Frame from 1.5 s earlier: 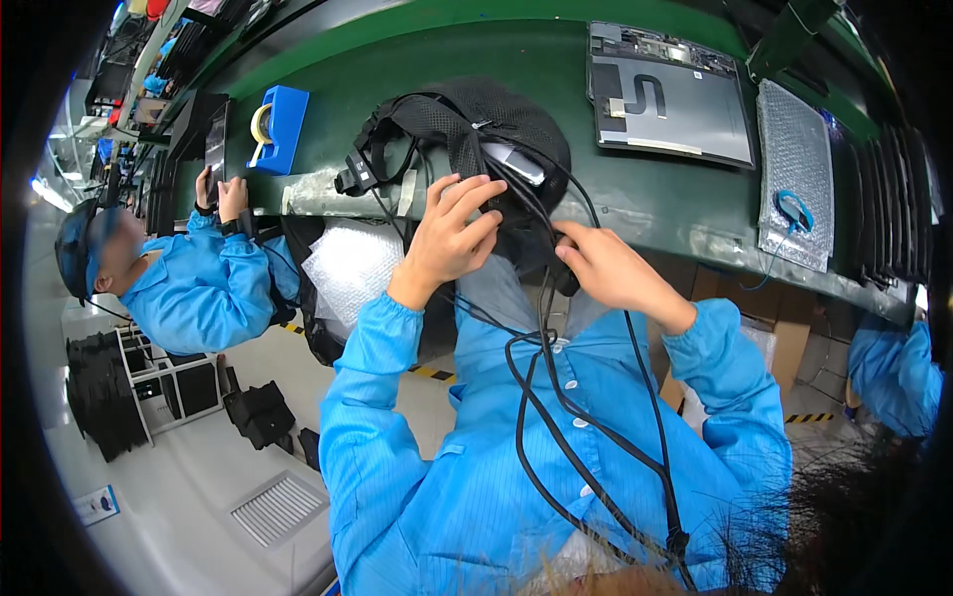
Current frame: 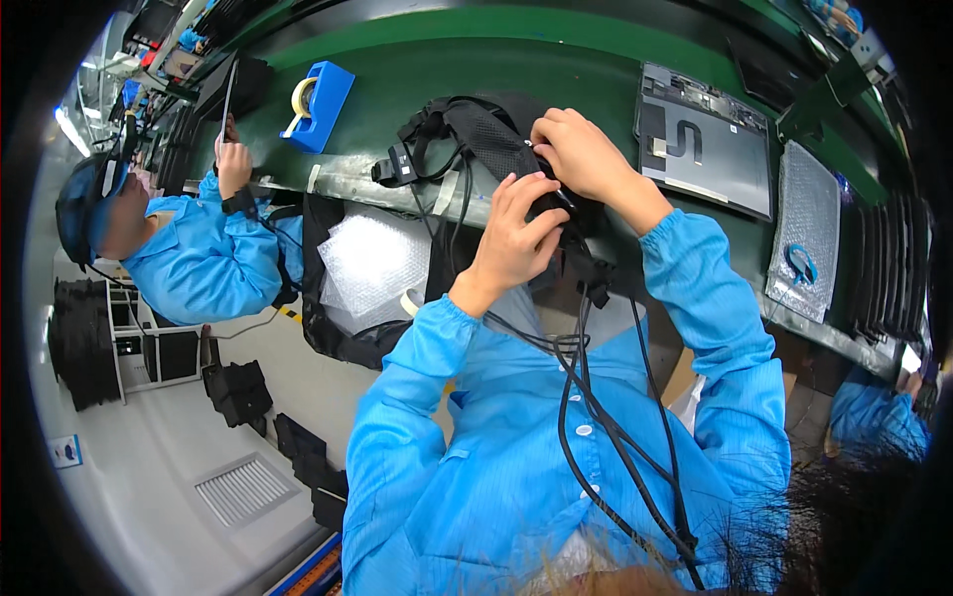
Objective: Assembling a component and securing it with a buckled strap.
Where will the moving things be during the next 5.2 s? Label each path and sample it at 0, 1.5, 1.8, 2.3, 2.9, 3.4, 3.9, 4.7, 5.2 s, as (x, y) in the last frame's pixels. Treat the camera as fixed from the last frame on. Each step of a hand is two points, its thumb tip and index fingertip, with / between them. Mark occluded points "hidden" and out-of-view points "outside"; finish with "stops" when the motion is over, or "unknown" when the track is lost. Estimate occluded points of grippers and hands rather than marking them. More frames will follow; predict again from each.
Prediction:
black mesh waist bag with buckled strap: (506, 152) (538, 162) (533, 162) (522, 158) (542, 157) (537, 167) (513, 155) (544, 188) (541, 188)
left hand: (555, 229)/(562, 219) (543, 223)/(557, 198) (559, 238)/(555, 205) (561, 209)/(546, 185) (559, 169)/(556, 159) (464, 104)/(457, 108) (460, 108)/(456, 116) (450, 116)/(452, 126) (442, 128)/(441, 134)
right hand: (543, 143)/(537, 136) (589, 214)/(583, 198) (583, 206)/(577, 192) (578, 191)/(575, 179) (567, 198)/(580, 182) (574, 205)/(583, 206) (535, 185)/(539, 166) (463, 134)/(477, 121) (484, 130)/(487, 124)

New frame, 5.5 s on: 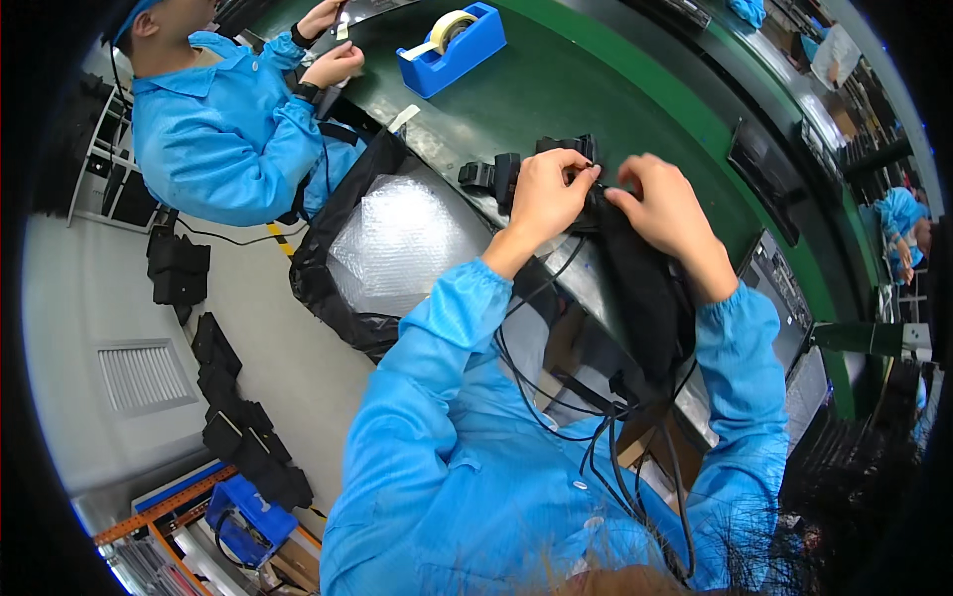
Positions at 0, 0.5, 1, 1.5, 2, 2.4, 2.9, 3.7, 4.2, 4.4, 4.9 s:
black mesh waist bag with buckled strap: (645, 286) (649, 272) (649, 277) (643, 272) (646, 262) (649, 271) (674, 291) (670, 293) (662, 299) (668, 303) (665, 277)
left hand: (592, 167)/(583, 167) (599, 190)/(609, 175) (589, 181)/(601, 174) (613, 210)/(623, 198) (604, 199)/(614, 194) (594, 194)/(604, 189) (660, 297)/(668, 292) (656, 288)/(668, 287) (650, 284)/(661, 285) (655, 294)/(668, 293) (658, 340)/(671, 343)
right hand: (616, 192)/(626, 181) (623, 172)/(626, 167) (679, 239)/(680, 229) (662, 254)/(664, 243) (673, 279)/(678, 268) (685, 334)/(688, 324) (690, 324)/(692, 311) (674, 383)/(677, 374) (653, 393)/(658, 384) (658, 388)/(667, 379) (666, 372)/(673, 363)

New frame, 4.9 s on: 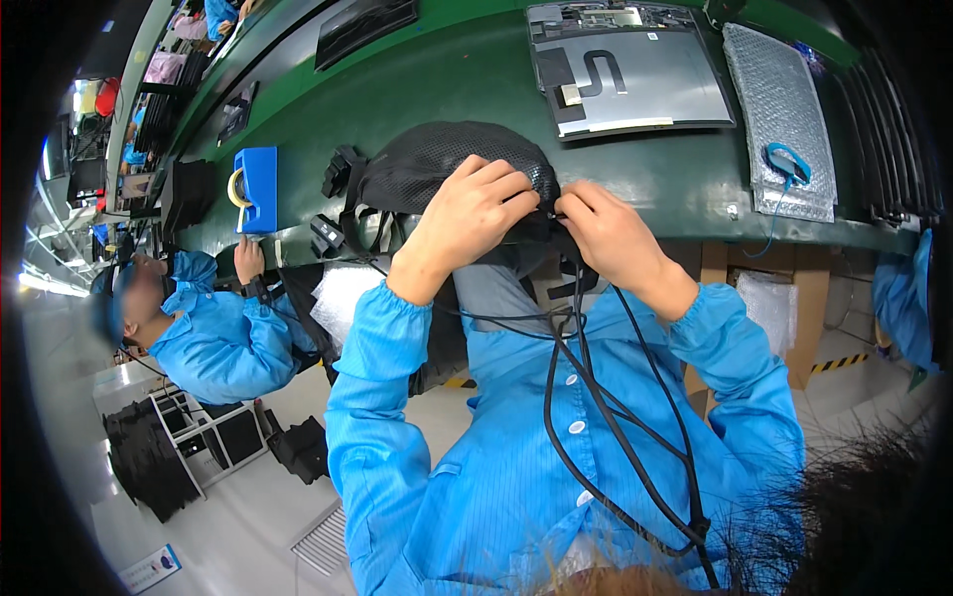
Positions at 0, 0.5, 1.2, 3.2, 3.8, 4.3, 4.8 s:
black mesh waist bag with buckled strap: (454, 167) (449, 167) (450, 181) (465, 183) (450, 171) stops
left hand: (518, 210)/(529, 200) (517, 203)/(525, 195) (415, 213)/(425, 182) (457, 221)/(470, 194) (522, 220)/(523, 205) (543, 207)/(542, 189) (541, 187)/(532, 184)
right hand: (565, 223)/(561, 210) (571, 228)/(562, 217) (529, 203)/(517, 178) (598, 207)/(590, 185) (552, 203)/(558, 198) (556, 190)/(551, 182) (552, 215)/(559, 194)

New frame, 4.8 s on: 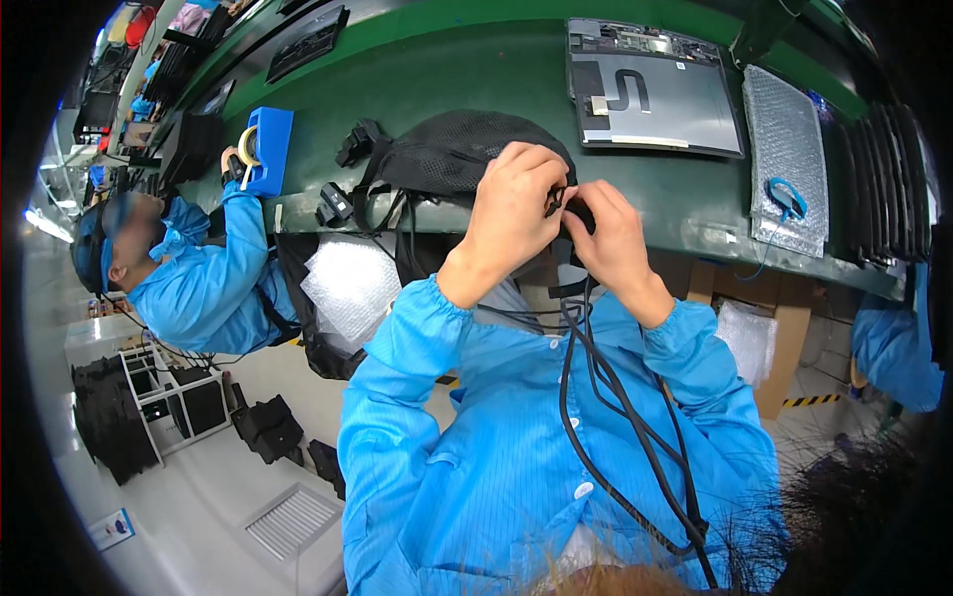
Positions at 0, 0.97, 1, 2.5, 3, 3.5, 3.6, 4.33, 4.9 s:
black mesh waist bag with buckled strap: (474, 161) (472, 168) (471, 168) (478, 176) (491, 176) (486, 172) (489, 174) (484, 181) (492, 177)
left hand: (560, 187)/(554, 182) (438, 141)/(428, 145) (445, 142)/(435, 145) (456, 211)/(446, 191) (457, 209)/(445, 192) (467, 196)/(456, 166) (487, 212)/(481, 185) (461, 192)/(462, 182) (481, 184)/(474, 168)
right hand: (565, 215)/(574, 197) (498, 189)/(488, 168) (496, 189)/(486, 168) (519, 196)/(523, 176) (540, 237)/(534, 221) (524, 166)/(521, 152) (521, 162)/(523, 155) (505, 155)/(507, 149) (488, 132)/(491, 127)

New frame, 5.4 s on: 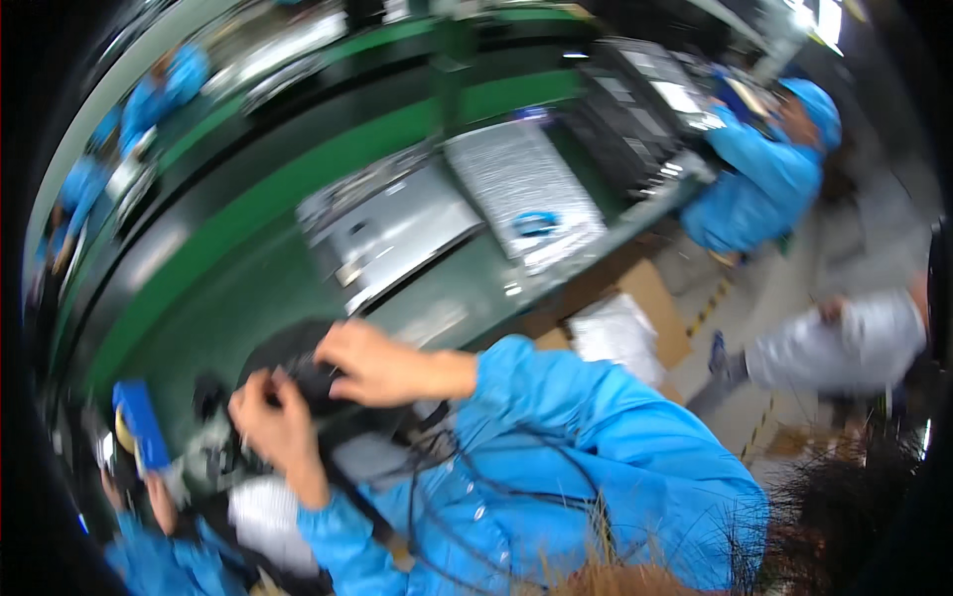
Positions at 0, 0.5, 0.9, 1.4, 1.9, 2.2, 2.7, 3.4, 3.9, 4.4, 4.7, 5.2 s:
black mesh waist bag with buckled strap: (305, 372) (313, 376) (303, 392) (303, 392) (303, 392) (303, 392) (308, 378) (288, 382) (301, 348) (227, 339) (232, 318) (241, 327)
left hand: (276, 377)/(267, 378) (269, 389)/(250, 384) (478, 498)/(445, 454) (570, 431)/(571, 407) (314, 474)/(294, 477) (313, 445)/(282, 454) (292, 452)/(283, 457) (261, 445)/(253, 446) (350, 314)/(276, 314) (242, 336)/(209, 325) (208, 331)/(204, 319) (209, 315)/(204, 319)
right hand: (333, 386)/(320, 362) (366, 399)/(349, 379) (512, 402)/(513, 403) (409, 485)/(387, 482) (456, 491)/(440, 491) (537, 384)/(534, 381) (291, 426)/(268, 425) (127, 239)/(136, 256) unknown

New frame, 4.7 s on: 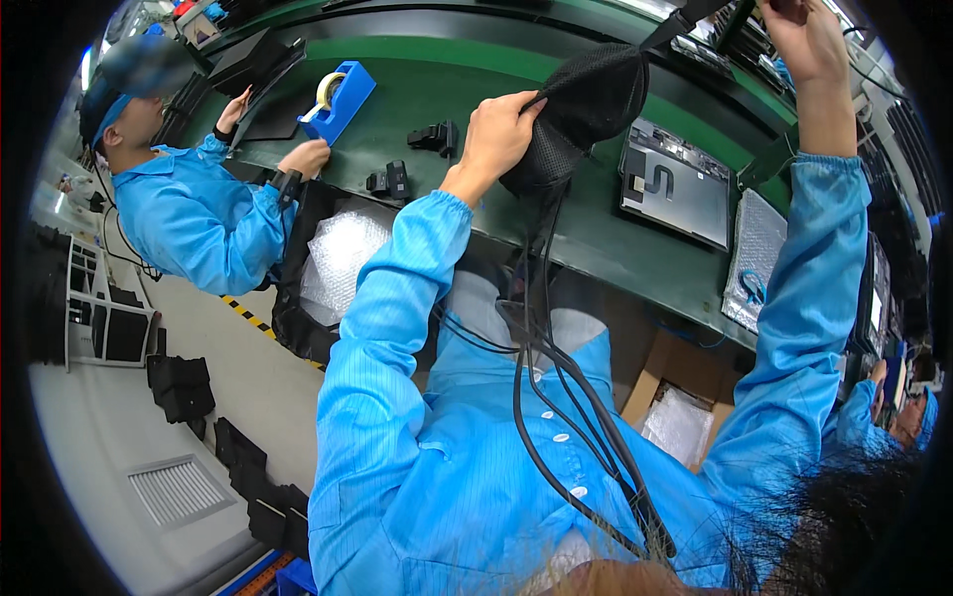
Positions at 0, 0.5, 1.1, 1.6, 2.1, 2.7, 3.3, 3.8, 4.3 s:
black mesh waist bag with buckled strap: (573, 113) (559, 126) (547, 123) (557, 159) (589, 169) (588, 173) (608, 156) (594, 165) (582, 169)
left hand: (541, 100)/(537, 92) (545, 95)/(531, 93) (534, 88)/(530, 94) (509, 130)/(528, 132) (525, 191)/(518, 180) (608, 275)/(599, 267) (538, 128)/(572, 137) (397, 225)/(402, 206) (525, 295)/(518, 285)
right hand: outside (762, 25)/(752, 28) (738, 56)/(724, 55) (683, 15)/(658, 17) (654, 64)/(640, 62) (695, 128)/(687, 130) (702, 123)/(691, 126) (670, 156)/(655, 130) (629, 158)/(627, 144)

